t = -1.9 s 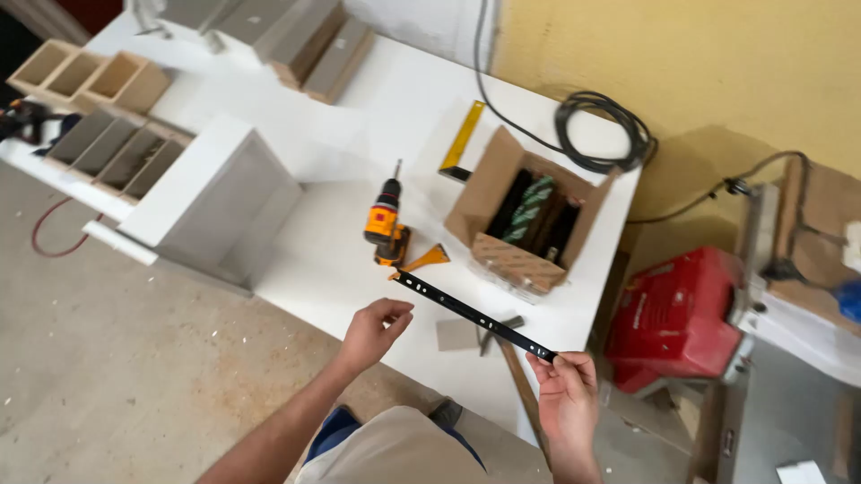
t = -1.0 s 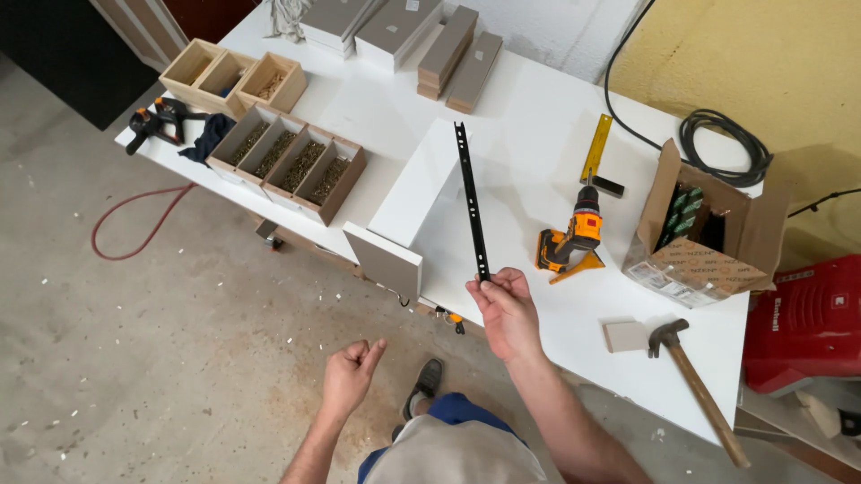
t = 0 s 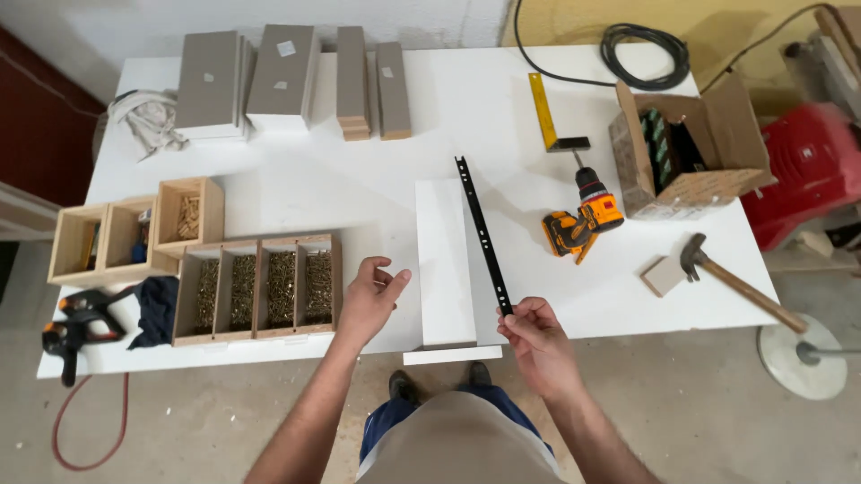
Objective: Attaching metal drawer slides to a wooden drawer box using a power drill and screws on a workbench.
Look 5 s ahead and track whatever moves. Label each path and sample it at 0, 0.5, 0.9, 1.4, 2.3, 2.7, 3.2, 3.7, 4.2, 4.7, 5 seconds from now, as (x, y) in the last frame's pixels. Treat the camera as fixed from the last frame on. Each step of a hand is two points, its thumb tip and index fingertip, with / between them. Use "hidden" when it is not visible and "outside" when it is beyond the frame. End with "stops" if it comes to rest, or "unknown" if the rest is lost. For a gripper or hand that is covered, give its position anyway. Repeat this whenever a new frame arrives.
black metal drawer slide: (483, 237) (546, 251) (583, 266) (628, 276) (631, 256) (694, 248) (612, 257) (514, 255) (505, 261) stops
white wooden drawer box: (448, 269) (444, 270) (448, 271) (492, 273) (489, 265) stops
left hand: (406, 273)/(390, 267) (492, 277)/(432, 211) (482, 285)/(438, 216) (492, 302)/(534, 229) (496, 223)/(513, 193) (379, 265)/(481, 236) (400, 287)/(398, 275) (348, 350)/(358, 368) (363, 330)/(360, 332) (460, 320)/(465, 255) (438, 284)/(439, 281)
right hand: (505, 318)/(519, 309) (554, 342)/(568, 336) (612, 353)/(625, 344) (666, 355)/(676, 348) (694, 335)/(705, 323) (806, 186)/(798, 174) (541, 189)/(535, 190) (431, 256)/(433, 253) (419, 226)/(420, 226) (511, 296)/(463, 263) (600, 263)/(601, 272)

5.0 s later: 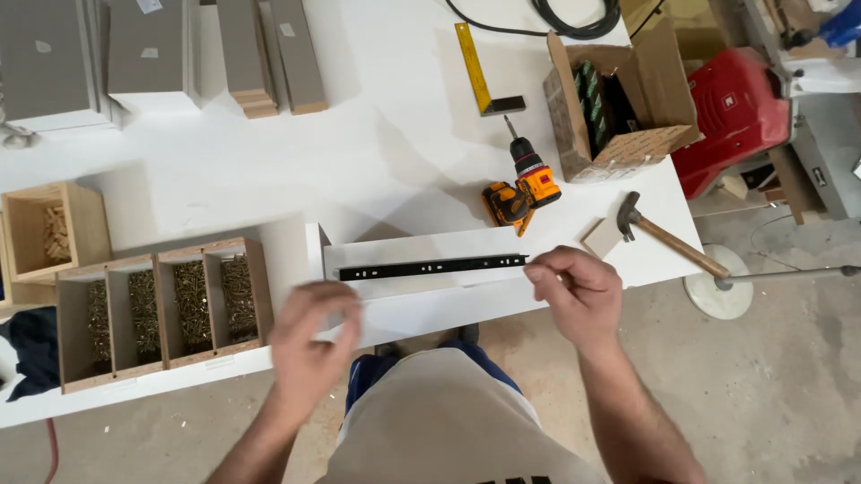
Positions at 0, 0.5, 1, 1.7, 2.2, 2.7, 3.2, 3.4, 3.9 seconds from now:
black metal drawer slide: (433, 268) (438, 261) (430, 255) (417, 258) (419, 259) (427, 257) stops
left hand: (355, 309)/(355, 306) (360, 274)/(295, 232) (353, 270)/(291, 233) (331, 272)/(292, 242) stops
right hand: (531, 265)/(533, 275) (536, 260)/(513, 258) (515, 259)/(495, 252) (501, 263)/(484, 255) (500, 263)/(484, 254) (528, 252)/(512, 248) (522, 256)/(506, 248) stops

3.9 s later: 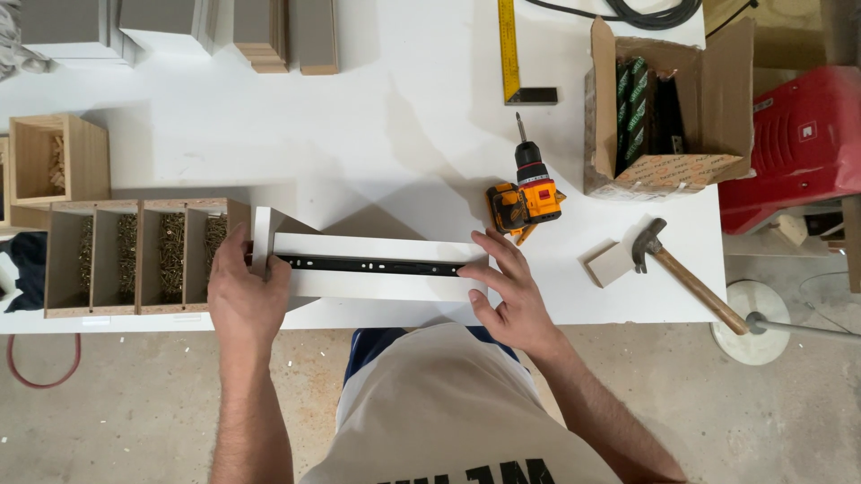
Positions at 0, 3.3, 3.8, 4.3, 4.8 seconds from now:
orange cordless drill: (533, 195) hidden hidden (589, 355) (582, 337)
small screw: hidden (418, 337) (516, 327) (462, 338) (418, 324)
left hand: (271, 263)/(240, 229) (418, 341)/(410, 322) (504, 337)/(496, 325) (460, 350)/(452, 341) (427, 325)/(426, 329)

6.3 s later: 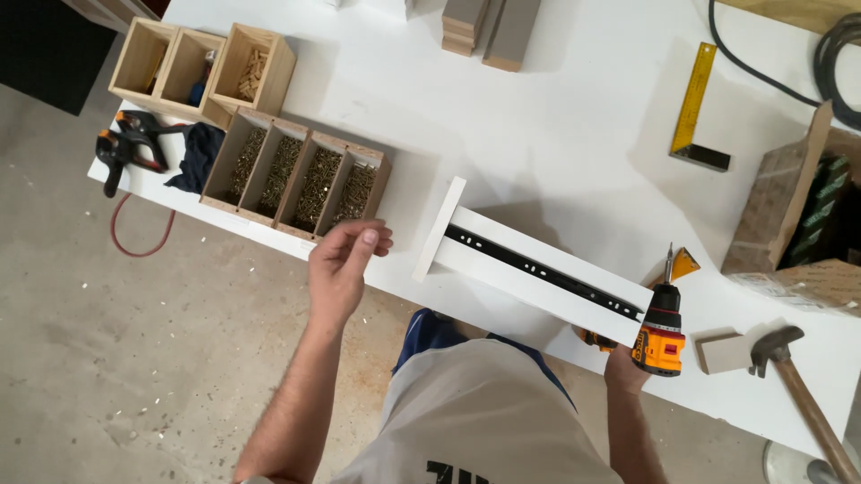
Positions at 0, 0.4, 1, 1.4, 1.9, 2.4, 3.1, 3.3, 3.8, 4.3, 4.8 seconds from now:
black metal drawer slide: (541, 272) (541, 272) (541, 272) (541, 272) (542, 267) (541, 263) (541, 241) (543, 249) (549, 245) (553, 234) (555, 245)
orange cordless drill: (658, 339) (661, 342) (639, 319) stops
left hand: (373, 232)/(384, 225) (426, 242)/(420, 217) (433, 175)/(445, 173) (452, 143)/(472, 164) (463, 133)/(494, 173) (464, 136)/(493, 178) (466, 155)/(492, 178) (471, 159)/(494, 184) (478, 167)/(501, 188) (474, 173)/(493, 167) (494, 185)/(513, 182)
right hand: (616, 320)/(635, 312) (614, 337)/(643, 323) (719, 340)/(690, 345) (700, 271)/(664, 295) (681, 230)/(640, 270) (676, 217)/(636, 277) (675, 256)/(639, 283) (649, 283)/(642, 285) (651, 269)/(635, 286) (701, 228)/(641, 276) (644, 276)/(627, 292)

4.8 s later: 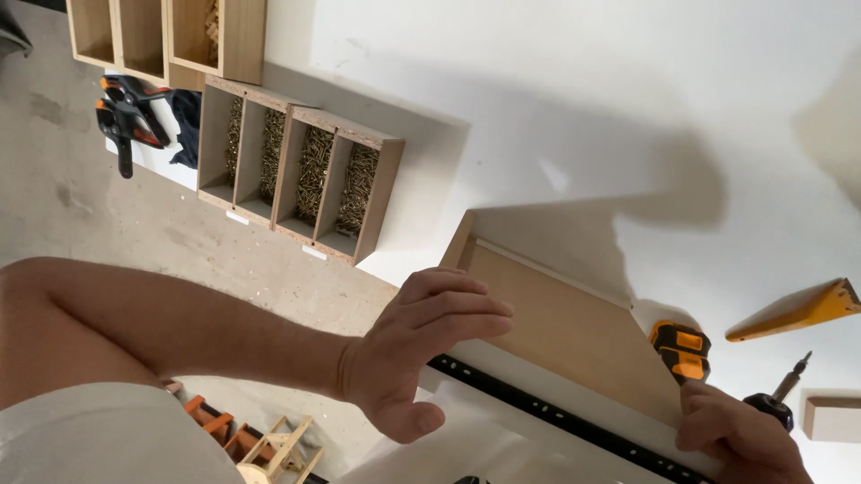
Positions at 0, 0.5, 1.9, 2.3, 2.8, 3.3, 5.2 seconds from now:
black metal drawer slide: (565, 419) (562, 417) (556, 399) (556, 399) (570, 406) (562, 403) (532, 412)
left hand: (437, 415)/(505, 331) (436, 308)/(501, 285) (334, 313)/(349, 319) (376, 363)/(378, 334) (422, 345)/(406, 299) (420, 334)/(403, 299) (423, 324)/(487, 331)
right hand: outside/(684, 457) (721, 470)/(692, 459) outside outside (724, 482)/(714, 467) (737, 469)/(725, 459) unknown

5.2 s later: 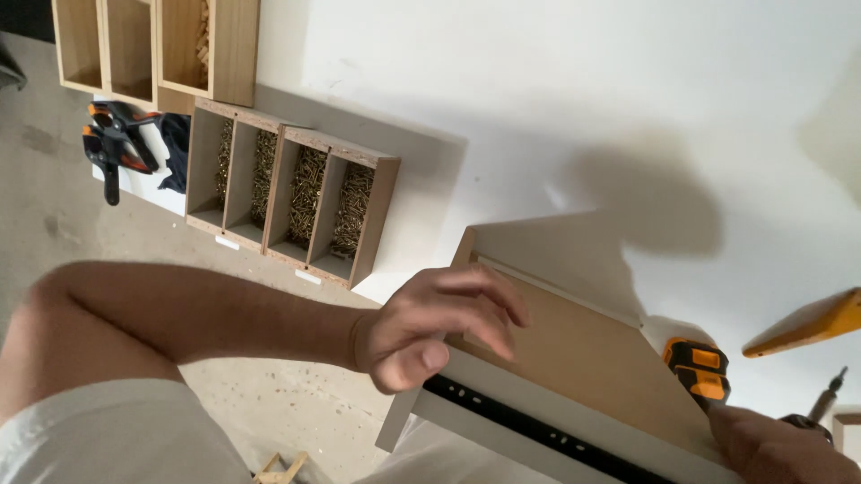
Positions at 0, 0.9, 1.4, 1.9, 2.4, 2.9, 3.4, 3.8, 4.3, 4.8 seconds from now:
black metal drawer slide: (572, 446) (568, 458) (577, 457) (578, 454) (581, 462) (579, 473) (579, 473) (579, 473) (569, 471) (565, 455)
orange cordless drill: (747, 410) (747, 410) (747, 410) (747, 410) (747, 410) (747, 410) (760, 462) outside outside outside
small screw: (842, 374) (842, 374) (842, 374) (842, 374) (842, 374) (842, 374) (812, 355) outside hidden hidden
left hand: (445, 349)/(510, 354) (425, 377)/(408, 332) (422, 361)/(409, 322) (412, 349)/(403, 313) (416, 358)/(408, 318) (359, 394)/(356, 356) outside outside outside outside

